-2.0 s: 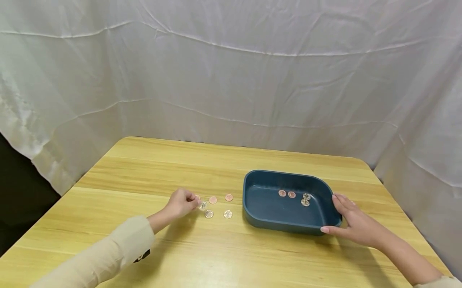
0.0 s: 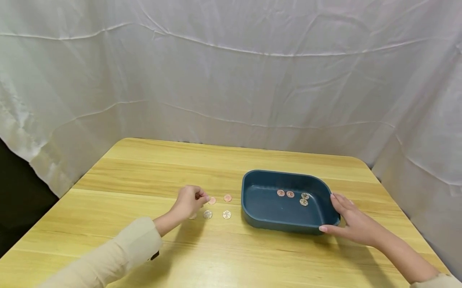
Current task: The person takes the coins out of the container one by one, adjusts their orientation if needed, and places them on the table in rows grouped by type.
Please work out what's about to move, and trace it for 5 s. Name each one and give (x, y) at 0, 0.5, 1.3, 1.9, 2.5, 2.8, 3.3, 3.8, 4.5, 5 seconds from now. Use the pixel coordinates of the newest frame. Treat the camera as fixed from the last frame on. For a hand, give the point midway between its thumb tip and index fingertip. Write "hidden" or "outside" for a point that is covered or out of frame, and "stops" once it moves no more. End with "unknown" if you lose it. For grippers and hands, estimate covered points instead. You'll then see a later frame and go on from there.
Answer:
left hand: (210, 200) (237, 198) (276, 192) (296, 188) (293, 188) (288, 192) (285, 196) (285, 200) (288, 200) (284, 197)

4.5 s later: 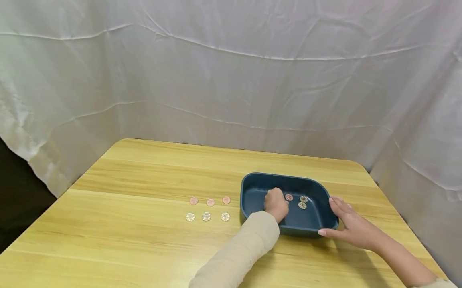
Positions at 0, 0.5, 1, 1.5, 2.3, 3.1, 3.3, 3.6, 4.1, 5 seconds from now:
copper coin: hidden (285, 202) (283, 202) (273, 202) (226, 195) (184, 196) (179, 196) stops
left hand: (286, 202) (283, 200) (280, 200) (269, 199) (223, 193) (182, 195) (177, 196) (175, 198) (174, 200) (194, 179)

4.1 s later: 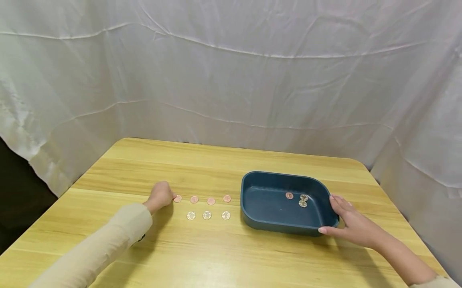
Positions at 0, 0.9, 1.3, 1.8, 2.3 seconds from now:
left hand: (175, 199) (194, 178) (219, 178) (251, 180) unknown

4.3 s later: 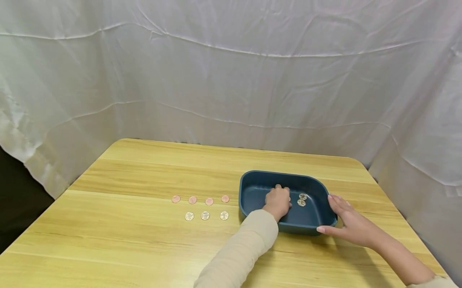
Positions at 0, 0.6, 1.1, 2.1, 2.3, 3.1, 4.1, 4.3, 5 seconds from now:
copper coin: hidden (290, 206) (288, 209) (282, 199) (277, 199) (245, 194) (190, 195) (178, 194) (159, 197)
left hand: (291, 200) (290, 203) (285, 206) (280, 197) (274, 196) (243, 192) (186, 193) (176, 193) (156, 198)

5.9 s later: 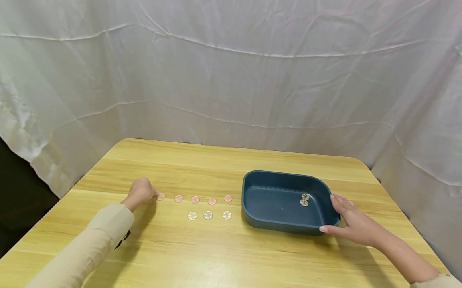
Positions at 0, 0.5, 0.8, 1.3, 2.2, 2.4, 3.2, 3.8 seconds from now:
left hand: (156, 196) (178, 188) (194, 189) (217, 196) (267, 200) (280, 200) (309, 199) unknown

